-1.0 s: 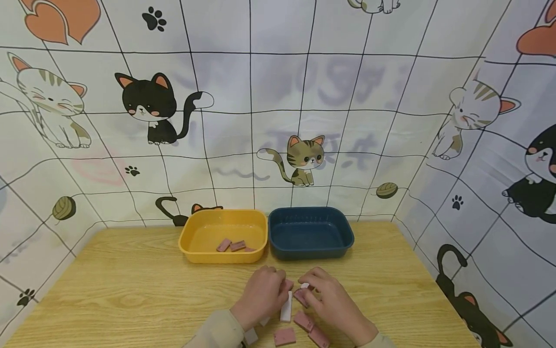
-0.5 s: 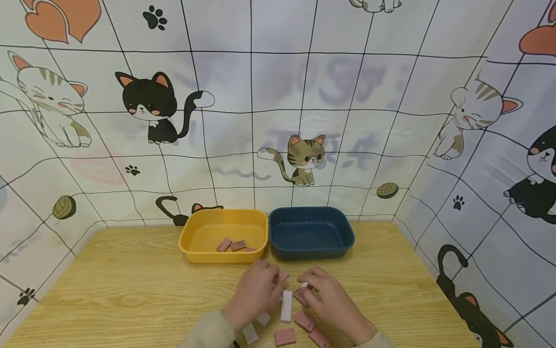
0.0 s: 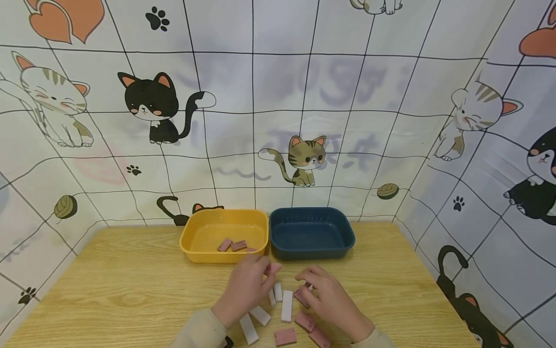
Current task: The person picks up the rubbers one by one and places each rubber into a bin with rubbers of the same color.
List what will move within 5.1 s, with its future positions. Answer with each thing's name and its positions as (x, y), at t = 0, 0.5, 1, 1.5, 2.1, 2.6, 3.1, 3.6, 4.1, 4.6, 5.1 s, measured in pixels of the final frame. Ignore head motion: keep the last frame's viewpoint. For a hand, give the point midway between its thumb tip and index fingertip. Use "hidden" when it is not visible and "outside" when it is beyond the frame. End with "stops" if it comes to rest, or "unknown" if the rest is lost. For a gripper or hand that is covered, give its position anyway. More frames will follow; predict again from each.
pink rubber eraser: (274, 269) (268, 260) (262, 249) (259, 241) (257, 238) (256, 238) hidden hidden hidden hidden (255, 244)
left hand: (276, 274) (271, 265) (265, 252) (261, 245) (259, 241) (258, 240) (259, 238) (257, 239) (265, 238) (272, 246) (284, 262)
right hand: (301, 284) (296, 280) (293, 275) (291, 272) (289, 272) (289, 273) (289, 274) (289, 273) (291, 273) (297, 274) (307, 277)

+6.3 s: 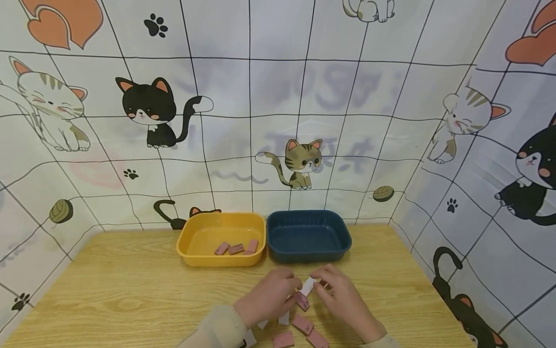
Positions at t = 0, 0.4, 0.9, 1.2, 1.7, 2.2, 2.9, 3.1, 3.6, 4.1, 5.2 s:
pink rubber eraser: (301, 302) (301, 302) (303, 302) (303, 302) (302, 303) (302, 303) (288, 287) (284, 284) (277, 278) (266, 266) (235, 248)
left hand: (304, 295) (302, 300) (302, 302) (303, 303) (301, 303) (304, 299) (290, 286) (285, 284) (278, 281) (266, 273) (232, 254)
right hand: (314, 281) (314, 281) (314, 281) (315, 280) (313, 281) (315, 280) (311, 282) (310, 282) (306, 283) (302, 282) (293, 276)

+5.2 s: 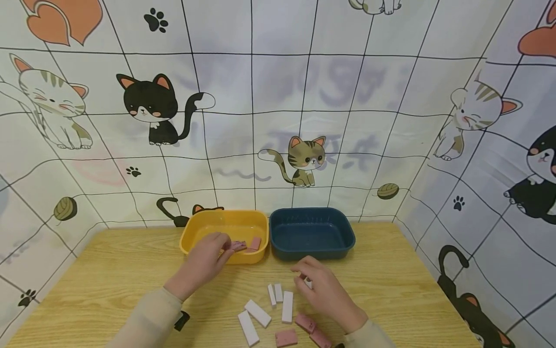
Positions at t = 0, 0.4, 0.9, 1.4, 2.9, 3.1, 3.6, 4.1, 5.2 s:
pink rubber eraser: (238, 246) (224, 241) (218, 238) (216, 238) hidden hidden hidden hidden (210, 248)
left hand: (234, 252) (224, 248) (219, 243) (217, 241) (218, 238) (220, 238) (232, 241) (245, 250) (268, 275)
right hand: (296, 275) (292, 274) (286, 274) (281, 274) (281, 276) (282, 275) (284, 273) (288, 271) (301, 271)

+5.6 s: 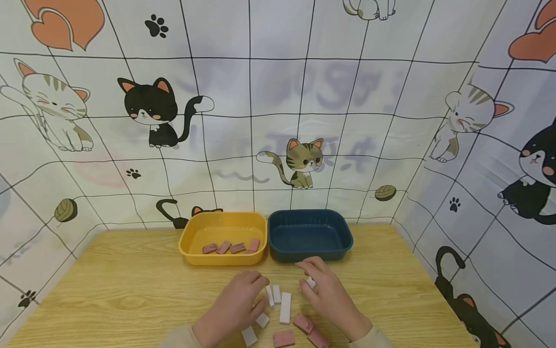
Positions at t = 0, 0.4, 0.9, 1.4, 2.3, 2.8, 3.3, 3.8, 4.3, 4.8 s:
pink rubber eraser: (284, 338) (284, 338) (284, 338) (284, 338) (283, 339) (278, 339) (277, 334) (269, 321) (262, 306) (254, 298)
left hand: (272, 293) (278, 314) (283, 335) (284, 337) (286, 341) (278, 342) (275, 341) (271, 329) (262, 315) (255, 305)
right hand: (301, 274) (300, 276) (301, 279) (300, 283) (298, 284) (298, 285) (296, 287) (292, 291) (287, 292) (281, 292)

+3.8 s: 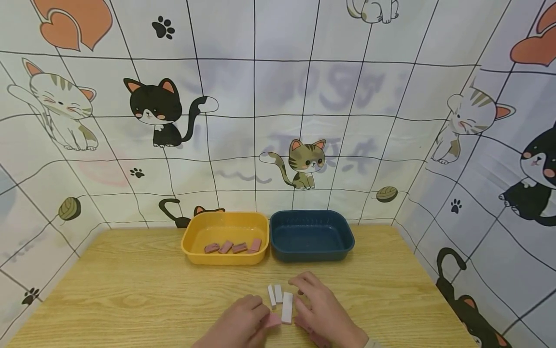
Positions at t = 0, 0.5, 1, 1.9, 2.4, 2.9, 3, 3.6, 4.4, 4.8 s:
pink rubber eraser: (272, 320) (264, 305) (257, 297) (240, 280) (226, 268) (218, 257) (215, 255) (210, 247) (207, 240) (209, 238)
left hand: (273, 328) (265, 315) (258, 305) (242, 287) (231, 271) (222, 258) (220, 255) (212, 252) (208, 245) (211, 244)
right hand: (294, 291) (289, 291) (283, 292) (270, 287) (269, 283) (267, 279) (266, 278) (263, 274) stops

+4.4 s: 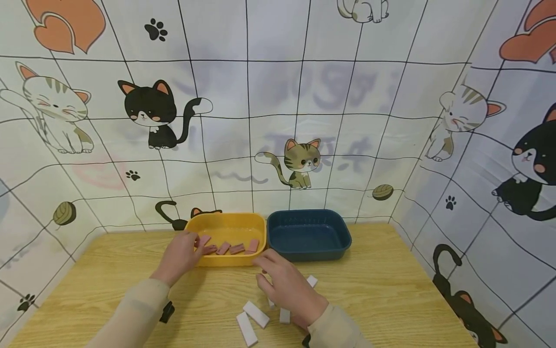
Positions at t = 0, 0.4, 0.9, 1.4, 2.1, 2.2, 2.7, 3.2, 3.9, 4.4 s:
left hand: (205, 246) (208, 245) (209, 244) (210, 242) (212, 242) (212, 241) (220, 237) (235, 246) (254, 267) (267, 280)
right hand: (256, 270) (257, 271) (259, 273) (259, 273) (262, 273) (262, 273) (266, 276) (275, 279) (284, 282) (293, 282)

